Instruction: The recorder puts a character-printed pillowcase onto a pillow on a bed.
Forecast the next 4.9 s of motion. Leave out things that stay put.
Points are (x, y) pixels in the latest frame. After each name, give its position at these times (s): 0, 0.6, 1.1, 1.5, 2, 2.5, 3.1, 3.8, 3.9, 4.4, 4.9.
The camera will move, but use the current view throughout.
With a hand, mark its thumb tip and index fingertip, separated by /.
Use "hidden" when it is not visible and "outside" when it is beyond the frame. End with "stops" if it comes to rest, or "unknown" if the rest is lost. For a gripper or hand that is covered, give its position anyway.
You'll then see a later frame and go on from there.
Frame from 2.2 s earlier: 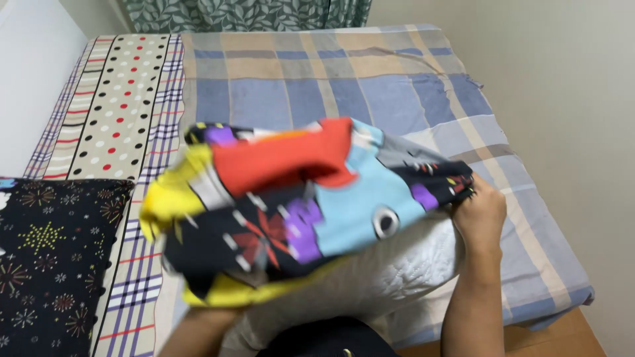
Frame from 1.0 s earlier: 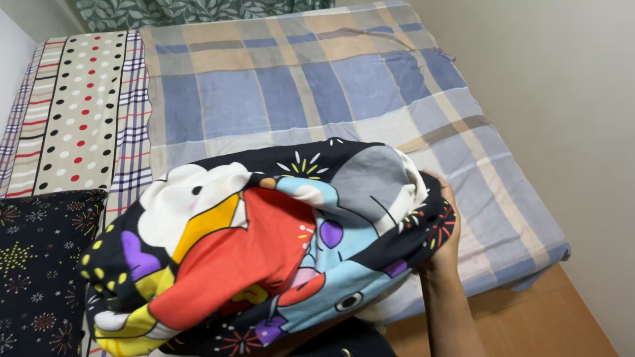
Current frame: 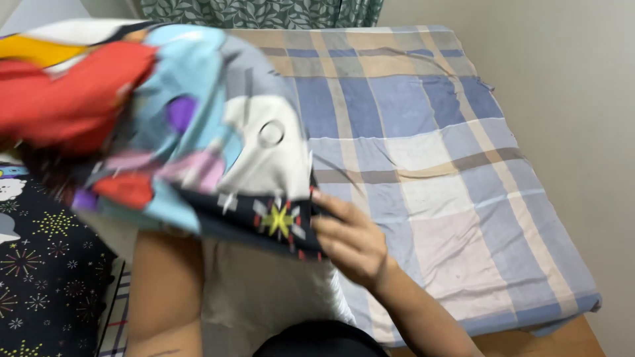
character-printed black pillowcase: (169, 129) (306, 173) (300, 207) (342, 145) (349, 150) (425, 147) (523, 194) (479, 183) (480, 181) (492, 196) (511, 204)
white quilted pillow: (268, 288) (292, 282) (291, 297) (308, 244) (307, 242) (384, 232) (441, 281) (415, 253) (415, 250) (417, 250) (448, 269)
left hand: (251, 141)/(258, 141) (229, 154)/(224, 148) (242, 219)/(237, 208) (279, 258)/(267, 243) (247, 282)/(244, 292) (387, 276)/(381, 266) outside (493, 234)/(498, 226) (494, 232)/(496, 220) (494, 243)/(491, 231) (482, 246)/(483, 233)
right hand: (316, 234)/(322, 233) (361, 270)/(357, 260) (365, 270)/(369, 267) (381, 262)/(389, 248) (335, 302)/(349, 297) (418, 260)/(399, 252) (522, 311)/(507, 307) (507, 233)/(511, 226) (507, 231)/(513, 226) (508, 248)/(506, 243) (506, 259)/(513, 251)

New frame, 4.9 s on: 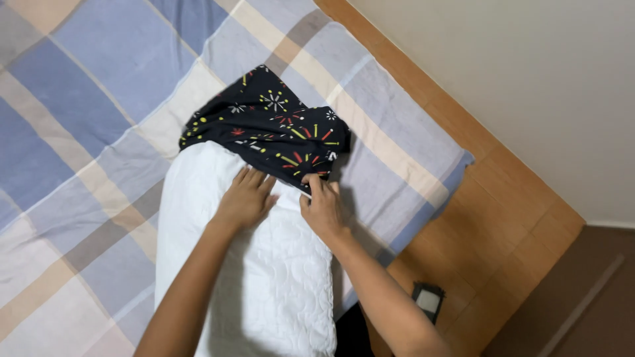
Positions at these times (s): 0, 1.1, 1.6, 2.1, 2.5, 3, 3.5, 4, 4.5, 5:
character-printed black pillowcase: (273, 127) (273, 132) (295, 127) (265, 133) (258, 140) (233, 164) (229, 162) (242, 142) (256, 168) (251, 156)
white quilted pillow: (253, 253) (263, 265) (242, 246) (263, 255) (260, 262) (261, 265) (260, 266) (227, 257) (217, 279) (249, 283)
left hand: (278, 196)/(276, 174) (248, 189)/(243, 180) (224, 179)/(225, 171) (231, 183)/(220, 173) (210, 185)/(209, 200) (185, 225)/(179, 216) (177, 232)/(175, 234) (311, 202)/(281, 177) (298, 194)/(291, 174) (207, 246)/(198, 230)
right hand: (304, 198)/(304, 186) (180, 181)/(182, 179) (199, 123)/(205, 123) (168, 181)/(171, 181) (225, 175)/(227, 177) (313, 187)/(302, 185) (310, 163)/(313, 153) (313, 165)/(308, 154) (262, 266)/(268, 260) (294, 207)/(288, 183)

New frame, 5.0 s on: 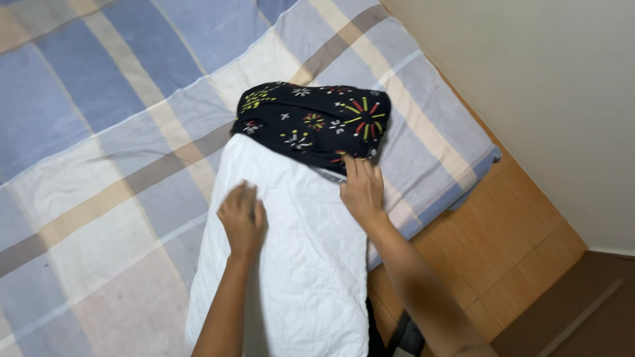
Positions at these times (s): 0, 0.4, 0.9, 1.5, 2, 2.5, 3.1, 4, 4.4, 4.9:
character-printed black pillowcase: (316, 124) (315, 114) (299, 138) (309, 131) (305, 148) (301, 146) (299, 129) (304, 140) (298, 140) (302, 137)
white quilted pillow: (293, 243) (287, 243) (293, 276) (299, 253) (296, 270) (284, 271) (287, 260) (274, 257) (272, 254) (276, 249)
left hand: (260, 203)/(253, 187) (309, 198)/(292, 169) (305, 217)/(298, 202) (254, 172)/(235, 145) (283, 226)/(283, 207) (251, 194)/(253, 182) (245, 167)/(246, 153) (226, 106)/(219, 101) (193, 119)/(195, 122) (260, 200)/(250, 155)
right hand: (347, 179)/(346, 154) (288, 129)/(280, 120) (236, 222)/(245, 214) (353, 183)/(355, 171) (339, 174)/(335, 170) (307, 227)/(304, 218) (241, 180)/(248, 152) (246, 177)/(254, 155) (257, 172)/(264, 153) (259, 167)/(264, 150)

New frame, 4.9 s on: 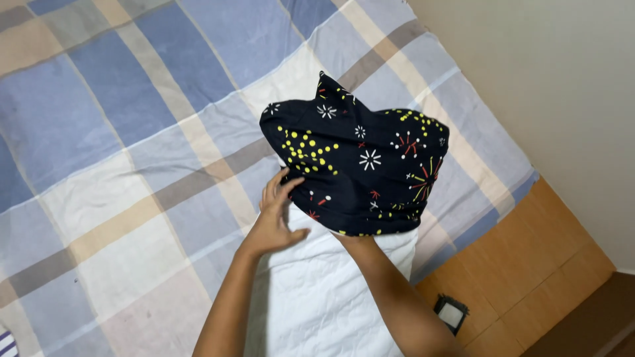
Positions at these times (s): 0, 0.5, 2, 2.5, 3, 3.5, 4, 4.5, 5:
character-printed black pillowcase: (359, 164) (354, 154) (374, 170) (359, 152) (344, 157) (356, 153) (354, 157) (332, 162) (346, 155)
white quilted pillow: (322, 283) (326, 281) (318, 282) (328, 278) (322, 287) (326, 280) (326, 275) (318, 286) (336, 277)
left hand: (309, 230)/(302, 181) (283, 150)/(286, 150) (247, 175)/(255, 174) (285, 198)/(282, 157) (319, 217)/(324, 209) (296, 201)/(308, 193) (278, 148)/(275, 153) (258, 205)/(260, 206) (360, 228)/(359, 215)
right hand: (309, 194)/(316, 176) (311, 175)/(313, 163) (375, 185)/(382, 171) (382, 197)/(390, 182) (387, 208)/(396, 193) (383, 223)/(394, 207) (353, 208)/(369, 192) (326, 192)/(343, 178) (407, 213)/(428, 210)

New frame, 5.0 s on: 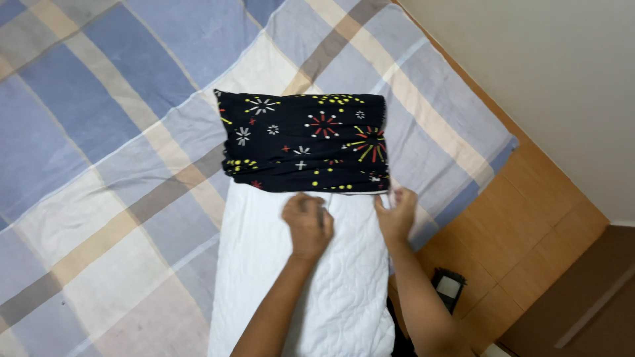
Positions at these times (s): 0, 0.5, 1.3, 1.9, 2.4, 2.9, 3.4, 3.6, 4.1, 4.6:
character-printed black pillowcase: (306, 142) (296, 137) (309, 146) (294, 140) (303, 150) (300, 161) (312, 142) (314, 141) (320, 133) (314, 126)
white quilted pillow: (303, 263) (287, 248) (280, 246) (266, 243) (272, 248) (272, 258) (313, 253) (309, 259) (316, 253) (307, 243)
left hand: (324, 212)/(320, 200) (354, 195)/(345, 183) (366, 187)/(360, 170) (368, 185)/(357, 166) (358, 182)/(351, 167) (353, 185)/(343, 167) (342, 187)/(328, 164) (305, 200)/(301, 187) (242, 168)/(217, 155) (241, 212)/(234, 218)
right hand: (374, 194)/(395, 189) (360, 184)/(355, 170) (375, 163)/(378, 162) (340, 184)/(343, 183) (372, 161)/(372, 159) (350, 213)/(346, 215) (352, 207)/(365, 179) (354, 194)/(362, 176) (356, 206)/(360, 190) (360, 217)/(375, 196)

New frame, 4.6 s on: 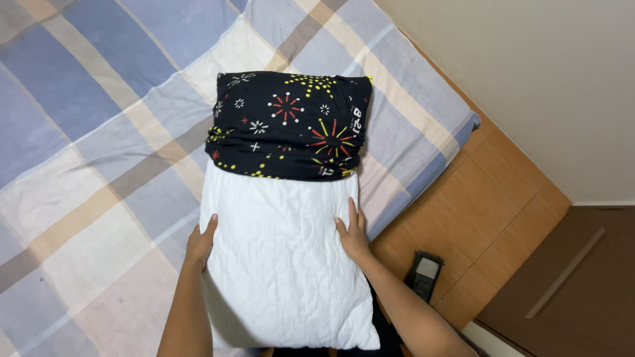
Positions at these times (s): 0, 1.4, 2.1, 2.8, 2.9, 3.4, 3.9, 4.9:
character-printed black pillowcase: (288, 126) (366, 103) (375, 87) (376, 133) (387, 133) (395, 134) (366, 117) (313, 155)
white quilted pillow: (283, 243) (287, 263) (310, 258) (294, 239) (306, 256) (322, 259) (303, 260) (216, 276)
left hand: (216, 215)/(210, 221) (311, 283)/(317, 261) (341, 197)/(343, 150) (367, 197)/(361, 168) (367, 209)/(369, 180) (292, 199)/(257, 187) (267, 178)/(267, 186) (275, 211)/(265, 201)
right hand: (336, 215)/(351, 194) (368, 164)/(374, 154) (373, 112)/(376, 105) (342, 211)/(342, 206) (356, 201)/(356, 198) (362, 174)/(356, 160) (378, 144)/(374, 131) (256, 225)/(252, 216)

